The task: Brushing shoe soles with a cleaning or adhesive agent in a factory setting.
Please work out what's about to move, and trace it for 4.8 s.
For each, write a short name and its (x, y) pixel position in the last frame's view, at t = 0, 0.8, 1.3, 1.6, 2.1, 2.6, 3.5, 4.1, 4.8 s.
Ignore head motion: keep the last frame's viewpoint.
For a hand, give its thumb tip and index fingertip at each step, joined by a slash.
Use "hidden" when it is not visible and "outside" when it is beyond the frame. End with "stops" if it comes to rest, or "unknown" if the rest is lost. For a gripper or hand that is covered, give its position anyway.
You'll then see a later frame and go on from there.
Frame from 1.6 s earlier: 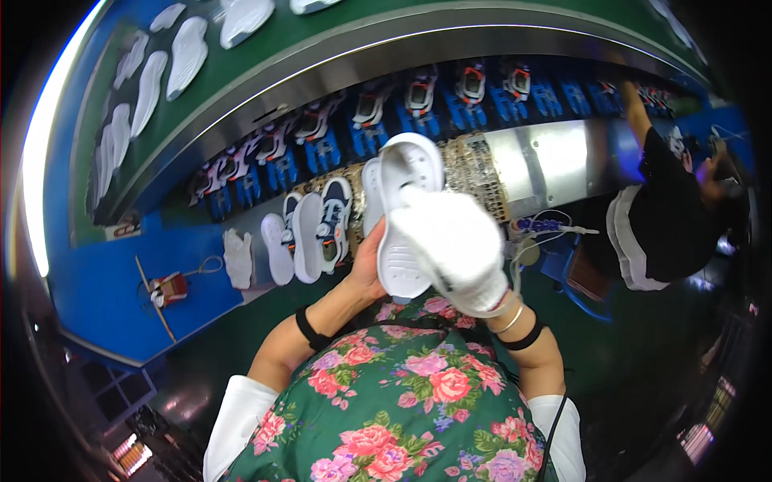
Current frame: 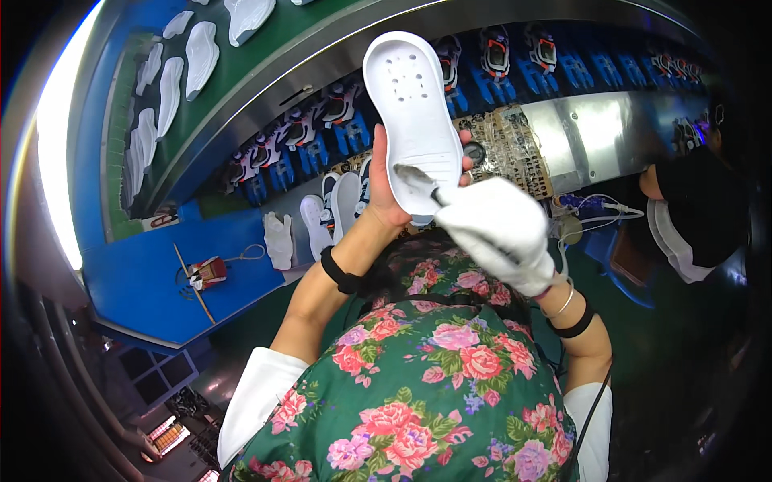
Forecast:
white shoe sole: (413, 124) (453, 125) (451, 121) (467, 155) (498, 150) (607, 16) outside outside outside
black glue brush with tube: (439, 196) (442, 216) (481, 205) (511, 194) (544, 234) (645, 206) (619, 193) (611, 177) (621, 185)
left hand: (370, 126)/(451, 122) (402, 109)/(466, 120) (409, 109)/(467, 114) (427, 141)/(472, 147) (463, 133)/(509, 144) outside/(612, 22) outside unknown
right hand: (454, 229)/(446, 217) (465, 259)/(446, 244) (473, 214)/(473, 202) (502, 200)/(498, 188) (529, 241)/(528, 227) (651, 218)/(656, 205) (617, 193)/(617, 183) (608, 176)/(605, 165) (618, 182)/(615, 170)

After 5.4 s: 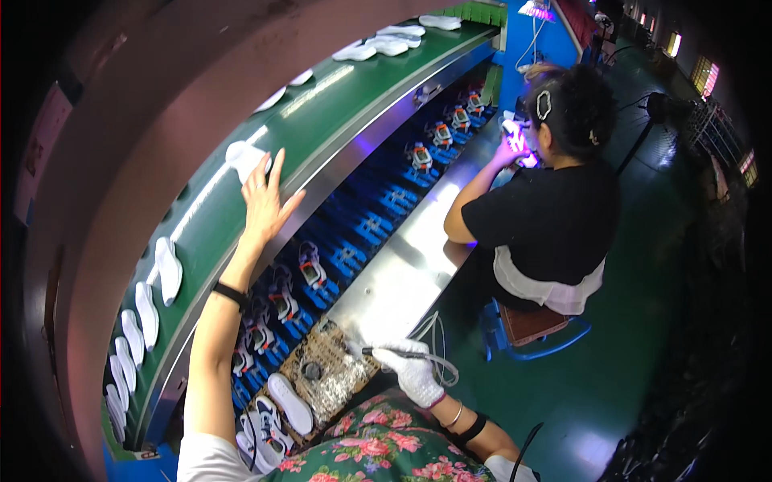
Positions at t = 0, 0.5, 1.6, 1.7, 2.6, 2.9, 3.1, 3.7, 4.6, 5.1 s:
white shoe sole: (247, 160) (252, 178) stops
black glue brush with tube: (386, 352) (366, 359) (384, 262) (381, 262) (376, 265) (380, 266) (382, 267) (381, 260) (368, 282) (356, 302)
left hand: (300, 193)/(280, 151) (328, 190)/(330, 149) (409, 56)/(423, 47) (405, 50)/(419, 41) (359, 66)/(347, 56) (342, 66)/(328, 55) (351, 78)/(343, 64) (407, 41)/(402, 24) (403, 34)/(393, 34) (364, 148)/(362, 133)
right hand: (378, 355)/(375, 347) (356, 362)/(353, 353) (378, 247)/(374, 244) (377, 243)/(374, 240) (375, 258)/(372, 255) unknown

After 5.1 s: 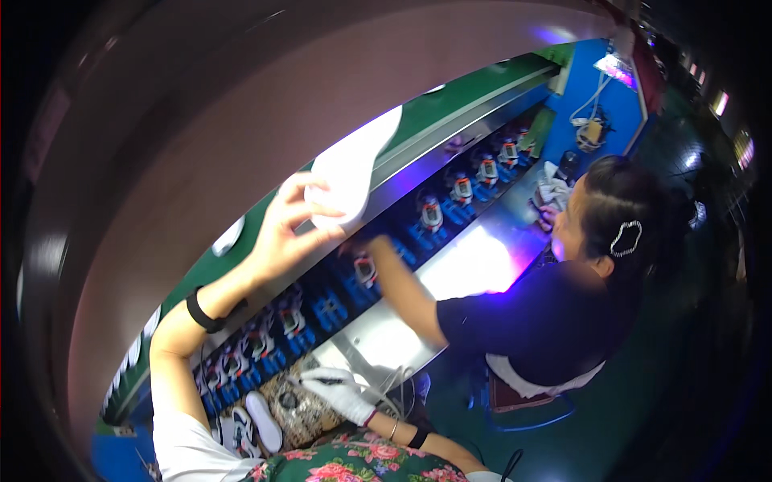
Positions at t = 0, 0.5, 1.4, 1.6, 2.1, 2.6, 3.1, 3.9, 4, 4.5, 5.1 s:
black glue brush with tube: (318, 380) (299, 416) (288, 416) (301, 409) (342, 382) (324, 375) (312, 393) (298, 426) (300, 430) (295, 433) (302, 434)
stack of white shoe soles: (353, 169) (239, 345) (217, 349) (250, 320) hidden hidden hidden hidden hidden hidden hidden
left hand: (338, 238)/(339, 217) (253, 431)/(244, 429) (219, 405)/(212, 387) (247, 381)/(240, 362) (453, 100)/(444, 72) (444, 285)/(478, 265) (320, 248)/(326, 204) (230, 355)/(231, 344) (232, 365)/(234, 358) (253, 331)/(258, 323) (261, 323)/(268, 318)
right hand: (306, 385)/(304, 378) (277, 416)/(277, 412) (275, 417)/(274, 412) (291, 412)/(289, 404) (329, 383)/(329, 377) (308, 377)/(308, 371) (296, 395)/(295, 390) (287, 427)/(285, 420) (291, 430)/(290, 423) (289, 432)/(289, 425) (294, 432)/(296, 425)

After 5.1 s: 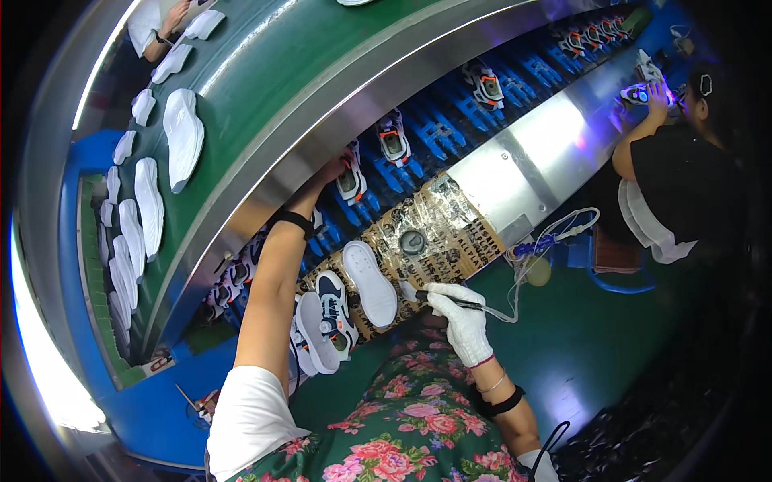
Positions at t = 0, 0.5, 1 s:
black glue brush with tube: (444, 299) (463, 312) (489, 314)
navy, white and orange sneaker upper: (349, 178) (364, 224) (378, 398)
left hand: (343, 158)/(352, 151) (332, 208)/(342, 193) (334, 354)/(353, 336)
right hand: (433, 298)/(432, 287) (454, 312)/(453, 301) (467, 314)/(462, 304)

